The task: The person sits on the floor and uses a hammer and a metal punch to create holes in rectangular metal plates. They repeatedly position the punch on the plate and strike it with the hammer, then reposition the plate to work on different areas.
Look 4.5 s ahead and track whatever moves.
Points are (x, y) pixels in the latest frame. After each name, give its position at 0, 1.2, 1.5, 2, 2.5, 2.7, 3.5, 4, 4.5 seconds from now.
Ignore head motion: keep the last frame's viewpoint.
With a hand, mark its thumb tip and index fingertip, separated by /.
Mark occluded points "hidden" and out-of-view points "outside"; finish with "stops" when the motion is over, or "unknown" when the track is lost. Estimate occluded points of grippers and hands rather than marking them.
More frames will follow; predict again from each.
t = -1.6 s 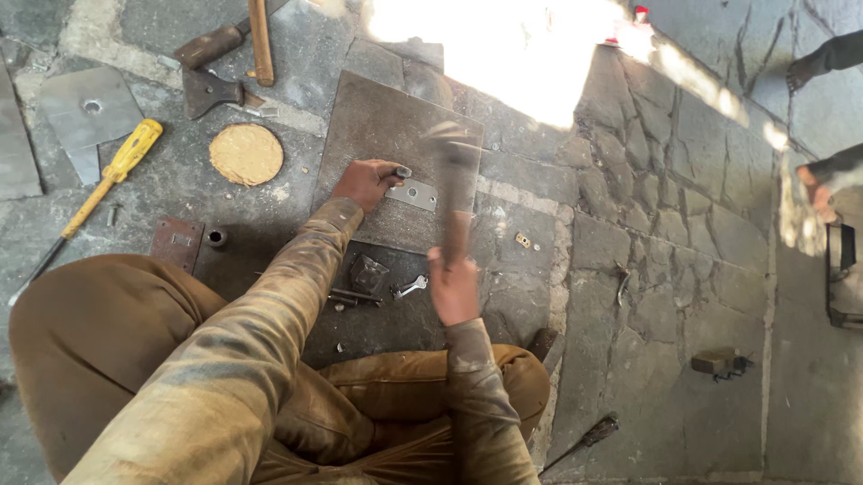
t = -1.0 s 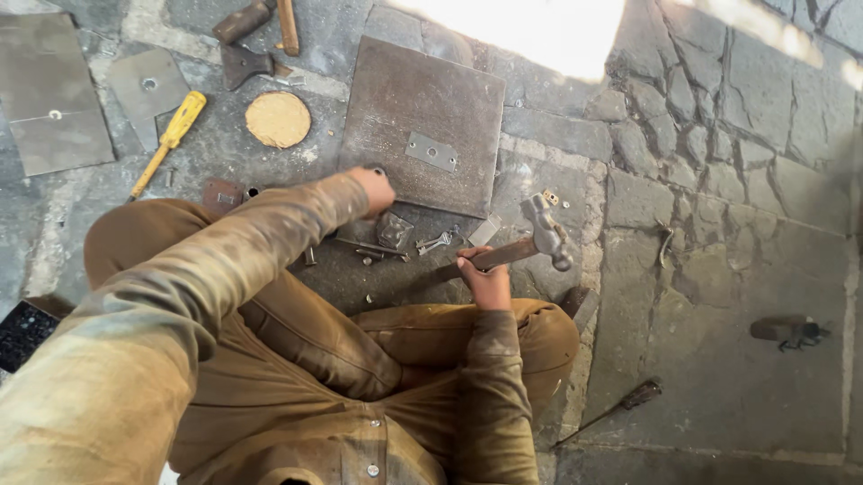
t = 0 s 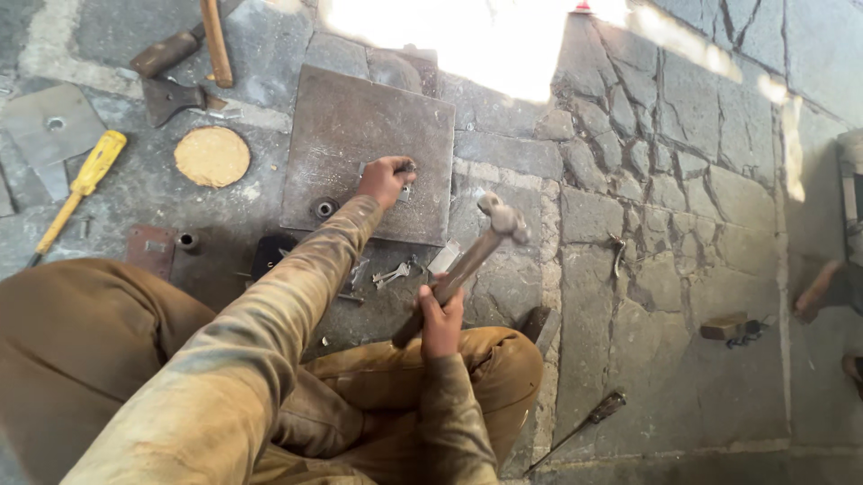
ball-peen hammer: (465, 267) (683, 289) (462, 231) (457, 240) (483, 201) (443, 216) (537, 199) (471, 198) (468, 222)
small three-hole metal plate: (402, 187) (402, 187) (402, 187) (402, 187) (402, 187) (402, 187) (402, 166) (402, 164) (397, 171)
small thin metal punch: (409, 170) (414, 172) (409, 169) (371, 152) (372, 158) (372, 157) (382, 259) stops
left hand: (414, 175)/(412, 163) (420, 184)/(421, 173) (415, 177)/(417, 169) (382, 161)/(381, 150) (383, 168)/(384, 155) (384, 162)/(385, 152) (400, 180)/(400, 159) (401, 181)/(400, 162) (395, 173)/(379, 164)
right hand: (427, 289)/(440, 274) (540, 253)/(555, 228) (445, 273)/(476, 236) (438, 285)/(477, 242) (437, 222)/(471, 185) (426, 259)/(453, 229) (502, 252)/(559, 225) (450, 241)/(481, 211) (448, 257)/(477, 228)

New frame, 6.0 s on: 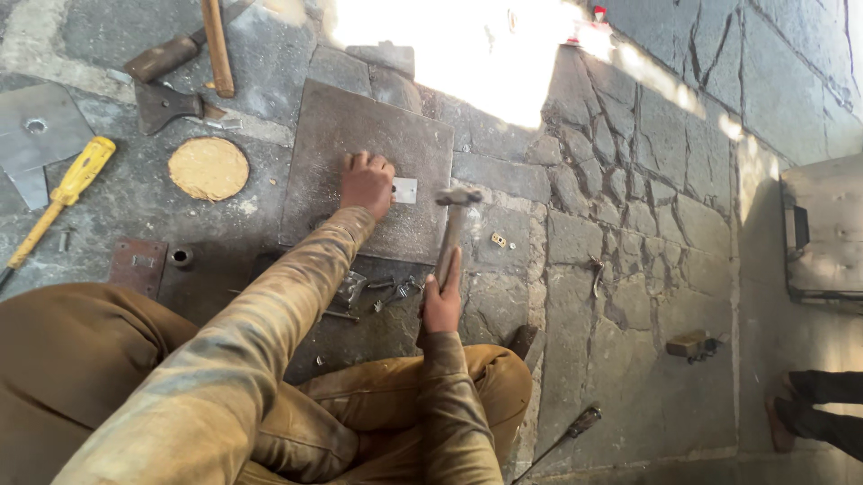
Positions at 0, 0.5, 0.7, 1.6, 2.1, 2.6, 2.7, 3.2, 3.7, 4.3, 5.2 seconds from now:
ball-peen hammer: (449, 242) (492, 238) (463, 231) (439, 238) (438, 238) (515, 251) (455, 225) (434, 226) (441, 226) (377, 364) (333, 408)
small three-hole metal plate: (398, 190) (401, 190) (401, 189) (404, 195) (380, 179) (395, 181) (394, 180) (394, 185) (396, 184) hidden hidden
left hand: (395, 189)/(392, 176) (394, 201)/(396, 185) (393, 199)/(394, 188) (387, 190)/(389, 181) (383, 193)/(382, 183) (392, 192)/(393, 170) (393, 189)/(394, 168) (391, 194)/(396, 172) (390, 195)/(395, 171) (273, 143)/(271, 126) outside
right hand: (434, 272)/(464, 244) (459, 288)/(504, 259) (438, 273)/(473, 243) (424, 276)/(450, 244) (422, 278)/(449, 246) (461, 276)/(513, 257) (436, 264)/(476, 237) (421, 268)/(450, 234) (421, 270)/(451, 238) (346, 352)/(359, 314) (349, 415)/(350, 388)

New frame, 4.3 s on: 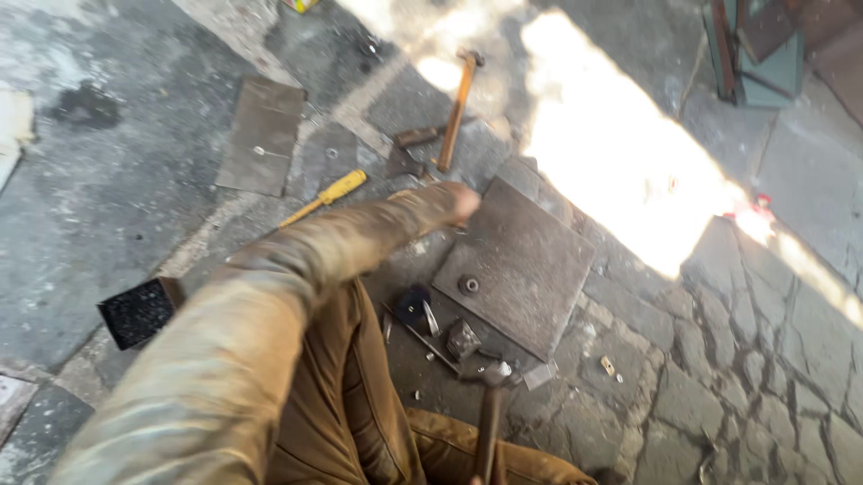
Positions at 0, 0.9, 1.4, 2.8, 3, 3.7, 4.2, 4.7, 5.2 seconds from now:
ball-peen hammer: (488, 424) (434, 451) (422, 469) (422, 469) (422, 469) (435, 461) (511, 461) (529, 451) outside
large rectangular metal plate: (262, 136) (264, 137) hidden (518, 312) (527, 315) (541, 315) stops
thick steel chisel punch: (387, 327) (387, 327) (387, 327) (495, 287) (542, 271) (563, 294) (560, 299) stops
left hand: (468, 226)/(470, 216) (282, 197)/(215, 163) unknown
right hand: (463, 404)/(480, 378) (442, 468)/(448, 444) (533, 405)/(596, 386) (503, 351)/(497, 353) (512, 363)/(511, 364) outside/(450, 452) outside/(512, 463) (506, 474)/(521, 455) (685, 471)/(707, 468)

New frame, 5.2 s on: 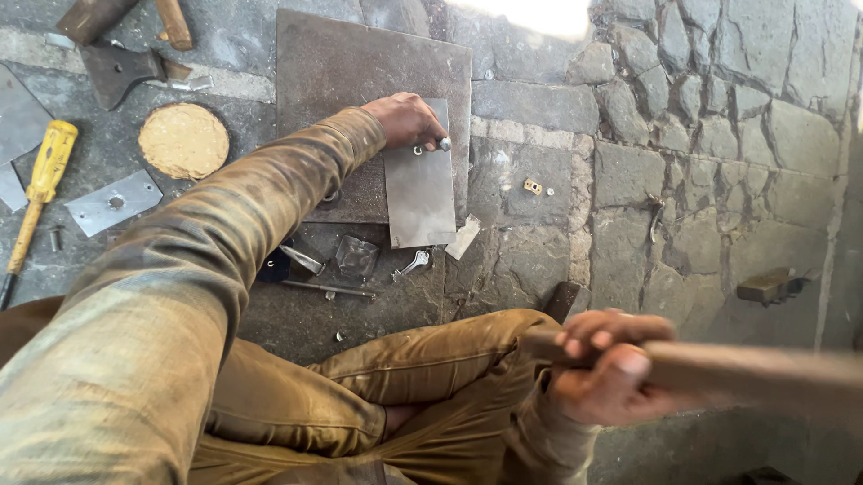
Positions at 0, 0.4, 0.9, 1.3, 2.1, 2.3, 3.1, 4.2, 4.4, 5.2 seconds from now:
ball-peen hammer: (755, 377) (475, 209) (529, 236) (748, 354) (541, 229) (814, 325) (491, 271) (483, 276) (475, 272) (460, 263)
large rectangular metal plate: (419, 174) (419, 174) (419, 174) (419, 174) (419, 174) (419, 174) (419, 174) (390, 175) stops
thick steel chisel punch: (440, 144) (439, 141) (436, 143) (438, 144) (429, 131) (431, 135) hidden (409, 159) (389, 104) (428, 128)
left hand: (434, 149)/(446, 144) (438, 145)/(450, 144) (431, 145)/(442, 141) (433, 145)/(443, 144) (429, 138)/(429, 136) (428, 141)/(428, 136) (358, 166)/(357, 154) (363, 163)/(381, 149) (396, 105)/(389, 92) (410, 121)/(416, 120)
right hand: (613, 352)/(638, 337) (465, 247)/(505, 209) (492, 277)/(547, 237) (605, 284)/(611, 276) (515, 276)/(570, 230) (687, 279)/(769, 255) (467, 297)/(508, 261) (464, 290)/(495, 258) (454, 294)/(487, 256) (442, 294)/(477, 251)

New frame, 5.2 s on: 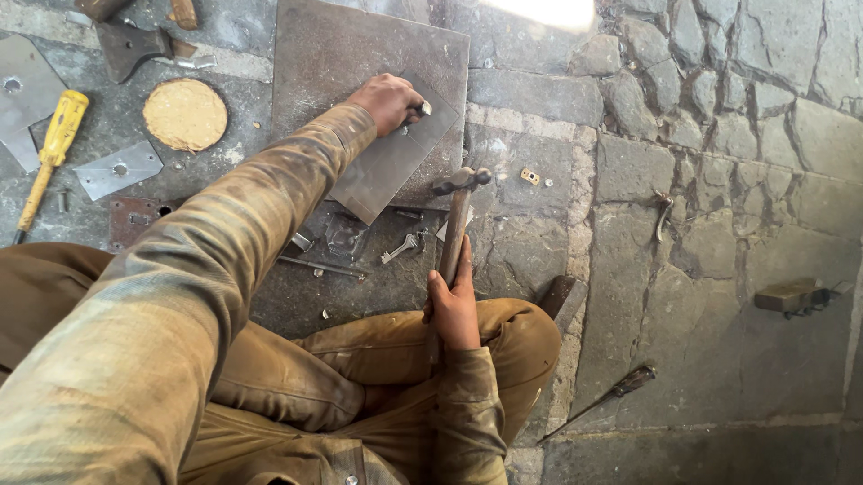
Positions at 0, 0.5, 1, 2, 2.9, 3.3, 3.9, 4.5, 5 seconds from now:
ball-peen hammer: (450, 245) (451, 244) (563, 158) (771, 224) (479, 236) (480, 228) (492, 242) (783, 340) (481, 239)
large rectangular metal plate: (391, 154) (391, 154) (391, 154) (391, 154) (387, 136) (378, 129) stops
thick steel chisel punch: (421, 109) (420, 117) (424, 117) (419, 114) (412, 103) (409, 98) (418, 128) (424, 135) (412, 116)
left hand: (413, 111)/(419, 111) (416, 121)/(421, 119) (419, 123)/(423, 120) (418, 126)/(419, 118) (342, 160)/(390, 108) (413, 113)/(418, 99) (411, 133)/(423, 128) (421, 139)/(426, 130) (417, 131)/(418, 118)
right hand: (433, 275)/(470, 236) (437, 276)/(474, 237) (512, 184)/(541, 141) (557, 188)/(604, 148) (458, 263)/(500, 224) (457, 262)/(497, 222) (464, 280)/(514, 240) (612, 242)/(622, 233) (460, 276)/(502, 235)

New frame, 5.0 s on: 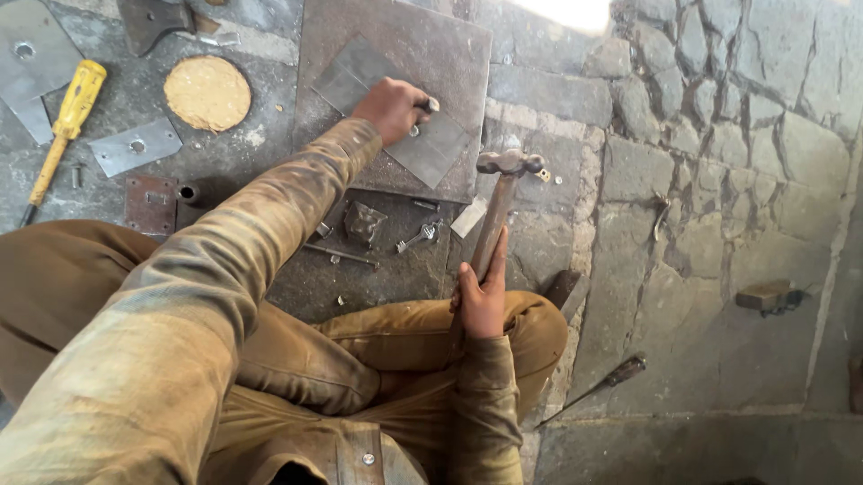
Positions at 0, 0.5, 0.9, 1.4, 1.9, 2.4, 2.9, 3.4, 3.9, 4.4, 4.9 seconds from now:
ball-peen hammer: (491, 232) (542, 193) (530, 173) (480, 230) (477, 222) (475, 223) (482, 216) (604, 191) (496, 181) (516, 230) (803, 276)
large rectangular metal plate: (392, 113) (392, 113) (392, 113) (385, 120) (430, 117) (427, 109) stops
thick steel chisel punch: (426, 105) (428, 113) (431, 115) (373, 142) (420, 75) (435, 94) (441, 111) (442, 117) (435, 108) (429, 100) (435, 110)
left hand: (431, 121)/(432, 107) (428, 123)/(431, 114) (430, 128)/(431, 118) (374, 134)/(357, 123) (427, 92)/(421, 85) (449, 109)/(443, 95) (444, 124)/(443, 110) (443, 129)/(444, 115) (441, 120)/(441, 106) (434, 110)/(433, 96) (440, 122)/(439, 108)
right hand: (468, 267)/(511, 229) (516, 253)/(571, 210) (480, 213)/(499, 159) (459, 255)/(497, 220) (456, 249)/(492, 215) (454, 251)/(491, 214) (457, 253)/(498, 215) (540, 243)/(593, 203) (472, 226)/(512, 181) (486, 273)/(534, 232) (593, 236)/(647, 175)

